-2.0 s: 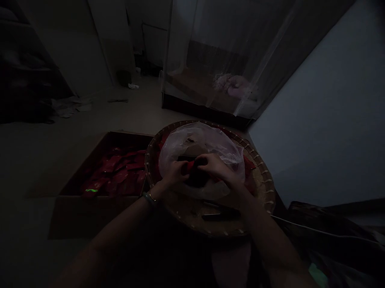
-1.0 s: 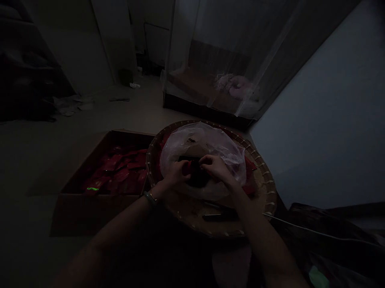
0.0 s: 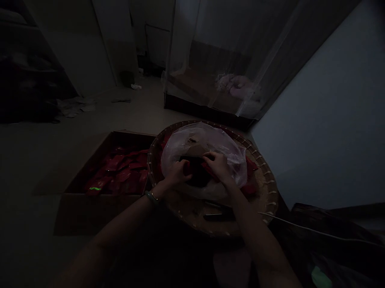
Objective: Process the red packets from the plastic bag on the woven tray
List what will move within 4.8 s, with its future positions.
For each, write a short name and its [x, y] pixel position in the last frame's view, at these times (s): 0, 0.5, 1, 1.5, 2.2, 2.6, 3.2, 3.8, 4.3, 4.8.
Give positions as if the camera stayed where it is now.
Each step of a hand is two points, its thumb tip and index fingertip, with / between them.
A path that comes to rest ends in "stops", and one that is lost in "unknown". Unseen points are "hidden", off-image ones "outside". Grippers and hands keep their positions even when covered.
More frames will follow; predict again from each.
red foil packet: [195, 166] [196, 167] [197, 172] [194, 176] [199, 177] [198, 174] [208, 180] [206, 181] [199, 179] [203, 183]
black corded heat sealer: [223, 214] [223, 214] [223, 214] [223, 214] [223, 214] [224, 213] [227, 180] [225, 176] [226, 196] [225, 212]
left hand: [191, 175]/[189, 164] [193, 178]/[192, 171] [194, 184]/[196, 176] [196, 170]/[196, 173] [201, 189]/[200, 183] [200, 184]/[201, 177] [205, 195]/[210, 186] [204, 196]/[209, 190] [199, 190]/[203, 184] [199, 197]/[204, 192]
right hand: [202, 158]/[201, 156] [207, 162]/[204, 164] [197, 172]/[203, 175] [200, 174]/[204, 178] [202, 165]/[205, 172] [220, 218]/[213, 202] [221, 183]/[221, 174] [217, 179]/[217, 173] [225, 206]/[219, 191] [208, 170]/[208, 173]

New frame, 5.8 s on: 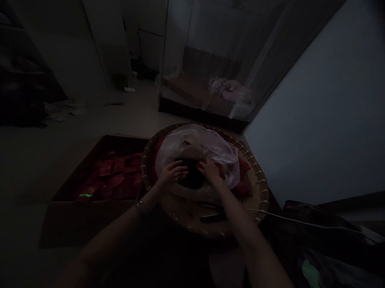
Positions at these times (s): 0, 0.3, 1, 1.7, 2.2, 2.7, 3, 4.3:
red foil packet: hidden hidden [207, 164] [200, 162] [200, 167] [202, 166] [202, 166] [197, 167]
left hand: [183, 167]/[181, 162] [203, 183]/[204, 157] [203, 160]/[203, 148] [196, 165]/[196, 165] [197, 166]/[197, 166] [198, 167]/[198, 167] [198, 167]/[198, 167] [193, 172]/[200, 163]

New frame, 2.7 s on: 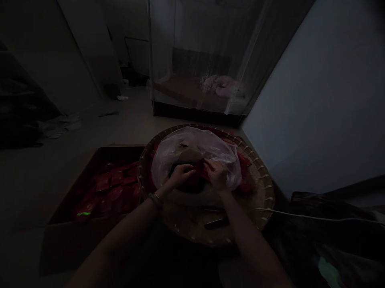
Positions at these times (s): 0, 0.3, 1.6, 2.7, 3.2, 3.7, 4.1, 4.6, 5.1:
red foil packet: [200, 170] [200, 170] [196, 171] [178, 158] stops
left hand: [197, 171]/[197, 170] [196, 171]/[197, 171] [192, 177]/[198, 167] [181, 163]/[177, 154] [179, 161]/[175, 154] [180, 162]/[177, 154] stops

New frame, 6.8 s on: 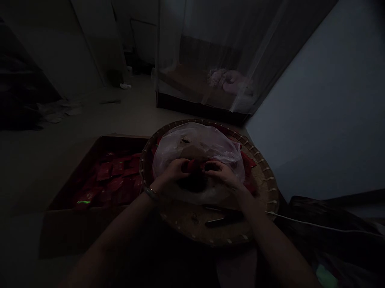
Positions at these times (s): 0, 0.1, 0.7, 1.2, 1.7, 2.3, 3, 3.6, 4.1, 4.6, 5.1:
red foil packet: [192, 166] [193, 166] [192, 167] [192, 166] [194, 166] [196, 169] [201, 171] [198, 169] [198, 172] [194, 170] [198, 177]
black corded heat sealer: [224, 218] [224, 218] [224, 218] [224, 218] [224, 218] [224, 218] [224, 218] [224, 218] [224, 218] [224, 217] [230, 193]
left hand: [190, 173]/[192, 163] [190, 174]/[192, 164] [190, 175]/[193, 164] [191, 175]/[193, 163] [191, 175]/[193, 165] [194, 175]/[197, 172] [196, 180]/[198, 179] [195, 183]/[198, 176] [197, 177]/[197, 176] [197, 178]/[196, 175] [199, 188]/[201, 182]
right hand: [206, 173]/[206, 164] [205, 172]/[204, 162] [203, 169]/[196, 158] [199, 166]/[196, 156] [200, 164]/[195, 161] [200, 164]/[203, 165] unknown

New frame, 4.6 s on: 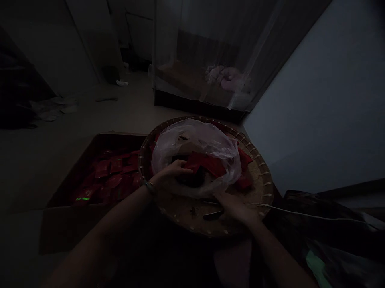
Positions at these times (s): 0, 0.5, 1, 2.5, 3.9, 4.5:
red foil packet: [192, 166] [196, 172] [203, 180] [198, 174] hidden hidden
black corded heat sealer: [221, 210] [227, 187] [218, 172] [220, 196] [221, 212] [221, 212]
left hand: [195, 173]/[195, 171] [197, 182]/[199, 177] [202, 193]/[205, 187] [199, 181]/[200, 176] [186, 157]/[183, 154] [191, 164]/[189, 160]
right hand: [221, 217]/[212, 199] [226, 195]/[220, 180] [212, 174]/[210, 168] [222, 208]/[215, 192] [208, 169]/[209, 166] [214, 166]/[213, 166]

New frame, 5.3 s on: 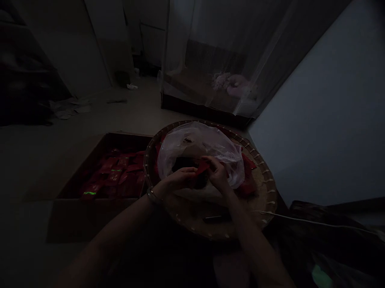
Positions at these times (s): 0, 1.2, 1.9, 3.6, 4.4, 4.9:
red foil packet: [202, 168] [199, 166] [197, 165] [186, 157] stops
left hand: [198, 175]/[200, 174] [197, 169]/[200, 166] [192, 164]/[192, 163] [186, 163]/[185, 151] stops
right hand: [203, 165]/[201, 157] [204, 165]/[202, 157] [200, 170]/[200, 168] [199, 183]/[194, 169] [186, 183]/[177, 181] [195, 178]/[187, 172]

